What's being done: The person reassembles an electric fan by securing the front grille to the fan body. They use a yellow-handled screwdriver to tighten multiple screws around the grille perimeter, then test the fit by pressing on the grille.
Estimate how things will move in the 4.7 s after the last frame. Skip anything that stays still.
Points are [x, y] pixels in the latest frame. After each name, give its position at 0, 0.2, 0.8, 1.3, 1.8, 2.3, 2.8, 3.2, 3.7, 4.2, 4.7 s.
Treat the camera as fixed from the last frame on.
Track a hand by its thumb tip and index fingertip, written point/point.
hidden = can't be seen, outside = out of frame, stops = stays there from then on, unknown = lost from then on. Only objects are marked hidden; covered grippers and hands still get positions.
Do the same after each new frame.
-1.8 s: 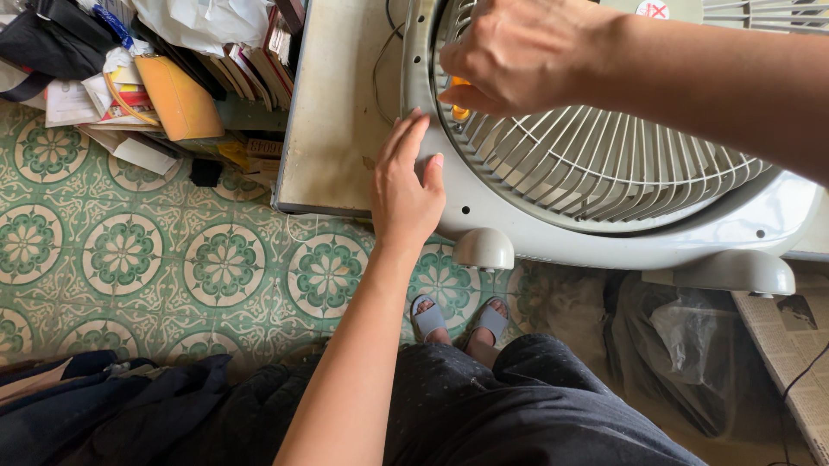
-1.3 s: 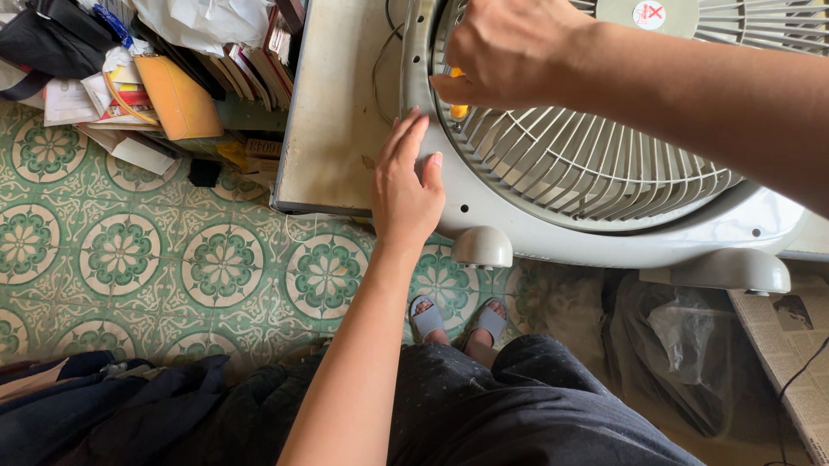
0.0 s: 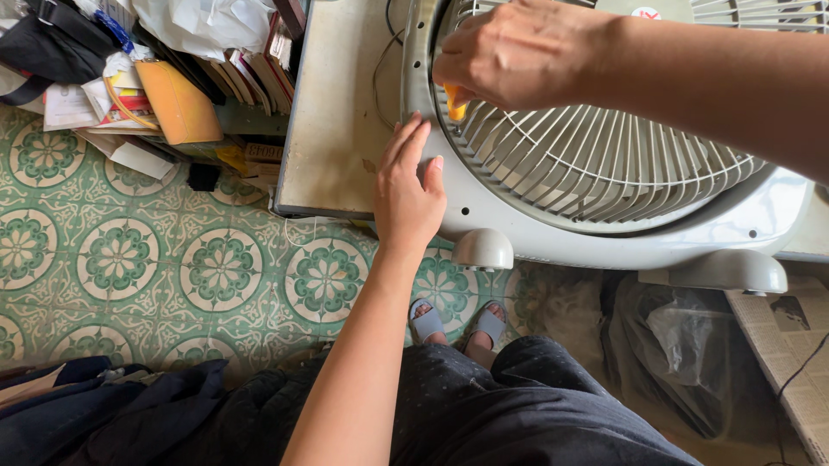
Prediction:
left hand: [436, 159]/[425, 121] [435, 160]/[424, 121] [435, 158]/[424, 120] [436, 158]/[425, 119] [437, 160]/[426, 122] [436, 160]/[425, 122] [435, 159]/[424, 120] [435, 160]/[443, 126] [456, 167]/[453, 143] [461, 160]/[446, 154] [459, 158]/[445, 151]
right hand: [465, 105]/[473, 77] [455, 106]/[476, 76] [442, 115]/[503, 78] [437, 77]/[484, 74] [450, 93]/[448, 83] [444, 111]/[469, 82] [435, 95]/[472, 68] [428, 95]/[466, 73] [447, 120]/[437, 90] [447, 112]/[451, 84] [448, 115]/[459, 88]

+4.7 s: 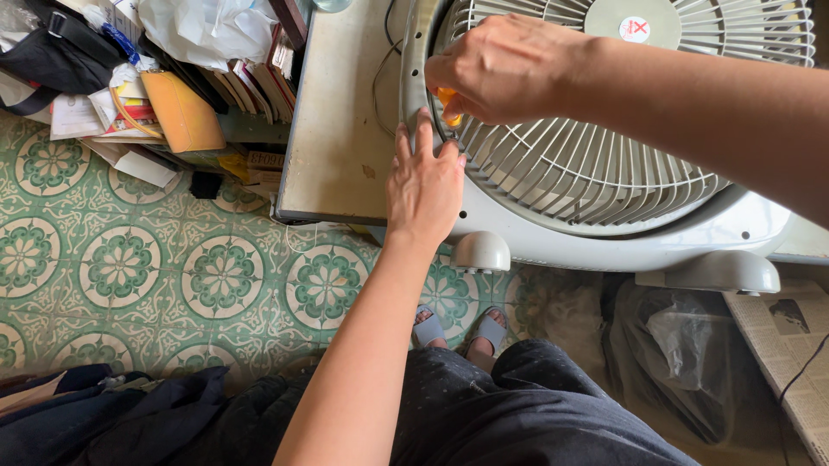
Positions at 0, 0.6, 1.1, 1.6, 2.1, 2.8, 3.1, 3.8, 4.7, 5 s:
yellow-handled screwdriver: [449, 106] [452, 108] [490, 73] [615, 73] [628, 73] [600, 158] [620, 159] [660, 151] [710, 162] [717, 162]
left hand: [462, 159]/[449, 153] [463, 160]/[450, 147] [462, 158]/[446, 141] [464, 142]/[440, 115] [497, 134]/[448, 99] [572, 116]/[562, 91] [642, 124]/[622, 114] [688, 132]/[664, 134] [745, 144]/[718, 149] [760, 151]/[728, 156]
right hand: [451, 117]/[462, 91] [460, 114]/[440, 99] [502, 80]/[500, 44] [638, 23]/[610, 18] [616, 77]/[592, 66] [597, 172]/[599, 146] [621, 173]/[621, 139] [662, 176]/[665, 145] [702, 185]/[702, 174] [707, 189]/[707, 179]

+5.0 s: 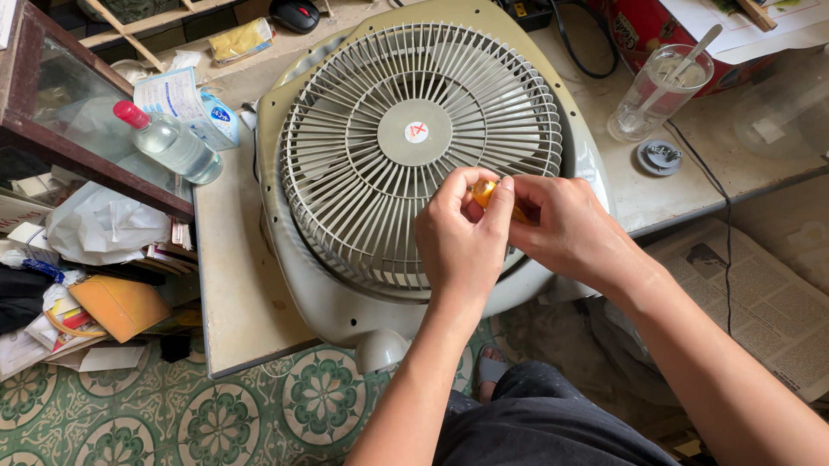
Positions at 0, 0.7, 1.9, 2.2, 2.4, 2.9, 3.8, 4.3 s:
yellow-handled screwdriver: [492, 197] [523, 173] [649, 137] [698, 138] [718, 145] [714, 133] [693, 134] [689, 137]
left hand: [508, 181]/[497, 190] [534, 162]/[515, 156] [635, 121]/[627, 122] [651, 131]/[647, 120] [673, 128]/[673, 126] [692, 125]/[693, 123] stops
right hand: [495, 220]/[501, 207] [518, 197]/[516, 164] [621, 131]/[629, 123] [674, 127]/[687, 132] [690, 132]/[701, 141] [689, 124]/[698, 124] [675, 132]/[681, 129] [675, 133]/[679, 131]

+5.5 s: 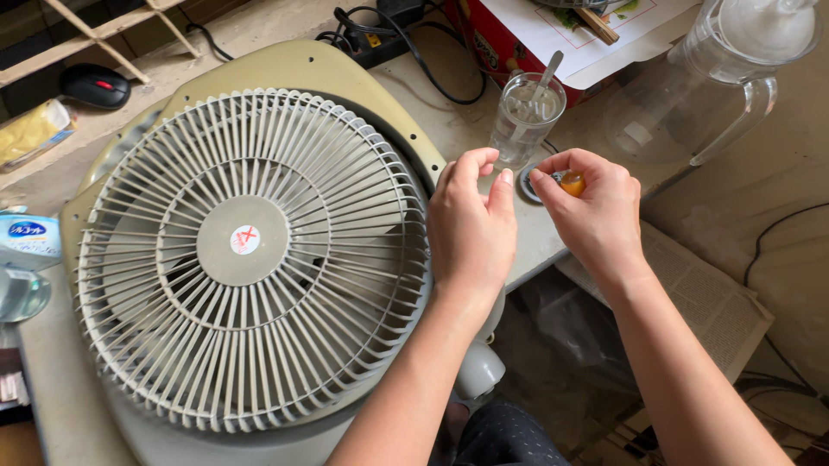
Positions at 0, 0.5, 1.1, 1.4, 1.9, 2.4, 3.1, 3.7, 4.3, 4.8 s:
yellow-handled screwdriver: [571, 185] [527, 205] [493, 227] [481, 238] [479, 263] [470, 277] [454, 272] [480, 221] [472, 226] [460, 235]
small metal screw: hidden [485, 193] [446, 217] [432, 227] [430, 248] [418, 254] [404, 255] hidden hidden hidden
left hand: [505, 172]/[490, 152] [479, 189]/[473, 181] [435, 218]/[454, 223] [420, 230]/[438, 232] [418, 248]/[428, 249] [410, 248]/[418, 248] [389, 245]/[402, 244] [371, 240]/[383, 233] [377, 236]/[382, 232] [386, 231]/[389, 231]
right hand: [536, 173]/[545, 172] [485, 196]/[494, 197] [448, 218]/[453, 216] [435, 232]/[441, 225] [432, 262]/[435, 248] [422, 272]/[423, 255] [409, 268]/[408, 249] [441, 220]/[467, 191] [444, 227]/[465, 199] [437, 241]/[455, 203]

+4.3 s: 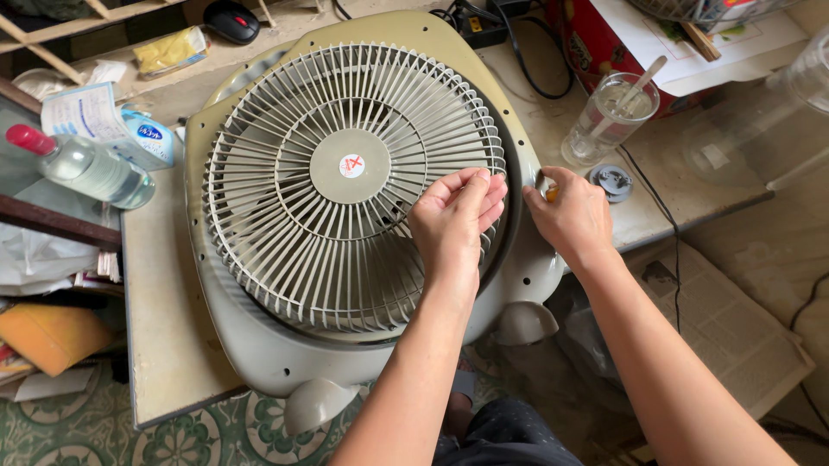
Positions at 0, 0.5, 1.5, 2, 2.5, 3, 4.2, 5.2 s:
yellow-handled screwdriver: [552, 194] [539, 201] [535, 189] [539, 164] [545, 136] [552, 119] [550, 111] [543, 95]
left hand: [483, 173]/[484, 173] [489, 172]/[489, 174] [500, 144]/[502, 146] [507, 139]/[501, 142] [507, 118]/[500, 121] [507, 111]/[502, 110] [506, 109]/[507, 100] [502, 109]/[502, 97]
right hand: [526, 190]/[547, 170] [516, 203]/[538, 172] [515, 208]/[533, 172] [513, 167]/[525, 143] [517, 140]/[520, 139] [511, 110]/[519, 121] [508, 103]/[515, 113] [505, 102]/[512, 102]

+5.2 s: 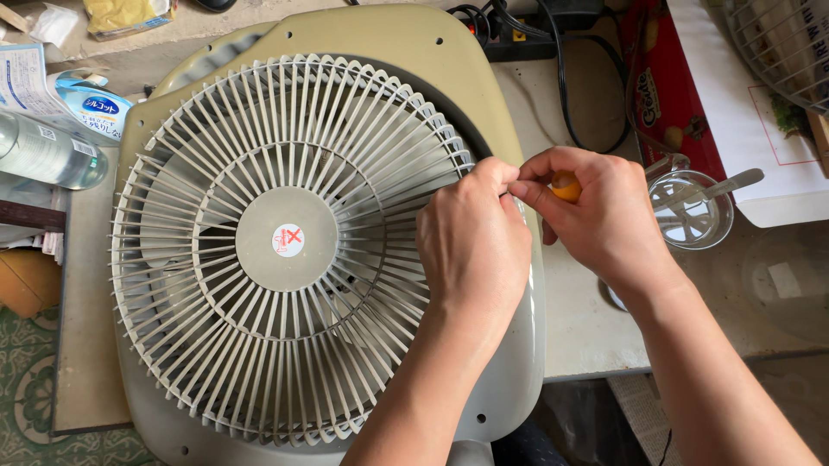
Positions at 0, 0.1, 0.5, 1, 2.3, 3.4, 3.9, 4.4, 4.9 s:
yellow-handled screwdriver: [566, 190] [566, 192] [558, 192] [577, 191] hidden [577, 243] [606, 267] [659, 310] [726, 367]
left hand: [504, 195]/[510, 176] [504, 193]/[510, 173] [509, 199]/[515, 183] [366, 176]/[365, 148] [237, 291]/[142, 268] [531, 204]/[533, 166] [586, 214]/[589, 185] [650, 246]/[634, 247] [708, 299]/[688, 294]
right hand: [512, 186]/[523, 184] [513, 187]/[523, 184] [532, 185]/[524, 189] [538, 178]/[546, 189] [549, 177]/[553, 181] [568, 174]/[541, 188] [598, 193]/[572, 228] [662, 234]/[625, 265] [713, 296]/[681, 311]

